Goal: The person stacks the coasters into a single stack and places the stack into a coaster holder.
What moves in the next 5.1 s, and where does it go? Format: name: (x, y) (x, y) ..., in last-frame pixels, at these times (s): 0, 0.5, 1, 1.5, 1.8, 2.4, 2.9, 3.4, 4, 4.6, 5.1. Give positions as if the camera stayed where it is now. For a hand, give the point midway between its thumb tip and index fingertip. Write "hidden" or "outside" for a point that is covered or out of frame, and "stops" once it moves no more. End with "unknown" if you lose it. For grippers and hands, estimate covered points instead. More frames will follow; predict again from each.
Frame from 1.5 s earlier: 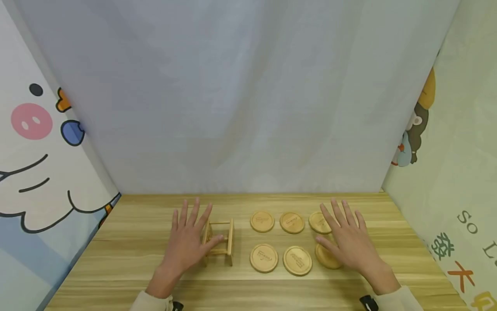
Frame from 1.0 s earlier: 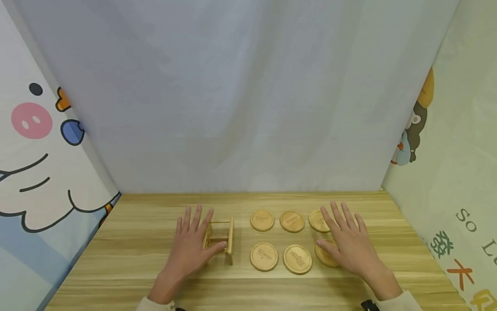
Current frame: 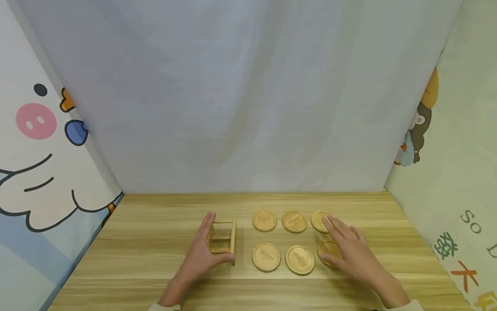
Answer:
round wooden coaster: (332, 254) (332, 254) (332, 254) (332, 254) (332, 254) (333, 253) (334, 254) (333, 254) (328, 254) (321, 254) (315, 255)
right hand: (314, 232) (315, 237) (318, 243) (320, 247) (320, 247) (320, 248) (320, 248) (319, 247) (313, 246) (307, 248) (302, 249)

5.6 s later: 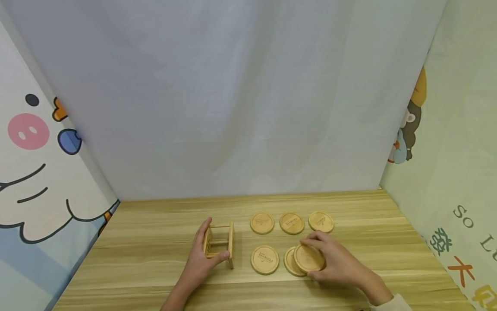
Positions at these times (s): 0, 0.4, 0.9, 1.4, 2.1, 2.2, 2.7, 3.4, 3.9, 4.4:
round wooden coaster: (310, 257) (305, 259) (302, 259) stops
right hand: (297, 251) (293, 252) (291, 252) (288, 252) (289, 253) (289, 252) (289, 252) (288, 254) (288, 252) (285, 243)

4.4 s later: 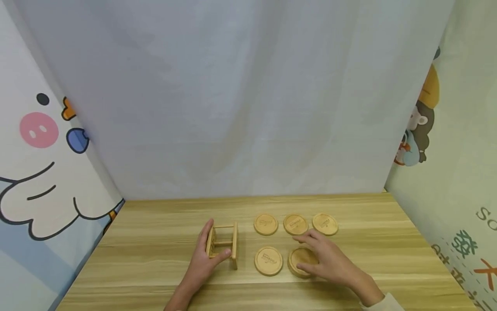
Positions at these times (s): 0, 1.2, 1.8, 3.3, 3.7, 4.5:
right hand: (289, 245) (270, 243) (264, 247) (260, 252) stops

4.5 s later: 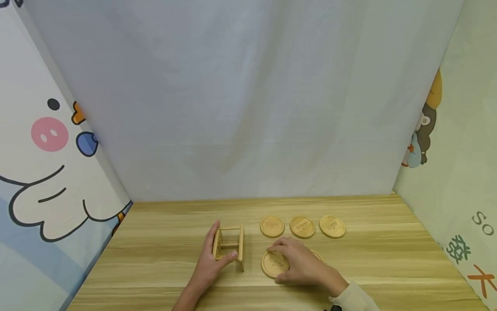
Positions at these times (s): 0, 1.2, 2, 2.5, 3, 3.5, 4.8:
round wooden coaster: (276, 263) (276, 264) (277, 264) (280, 263) (285, 262) (288, 261) (300, 259)
right hand: (268, 257) (266, 258) (267, 257) (270, 256) (275, 255) (278, 255) (288, 254)

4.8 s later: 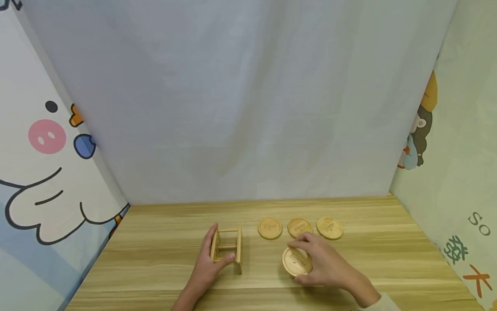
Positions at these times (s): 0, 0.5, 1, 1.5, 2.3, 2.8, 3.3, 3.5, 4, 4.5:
round wooden coaster: (297, 261) (304, 261) (308, 260) stops

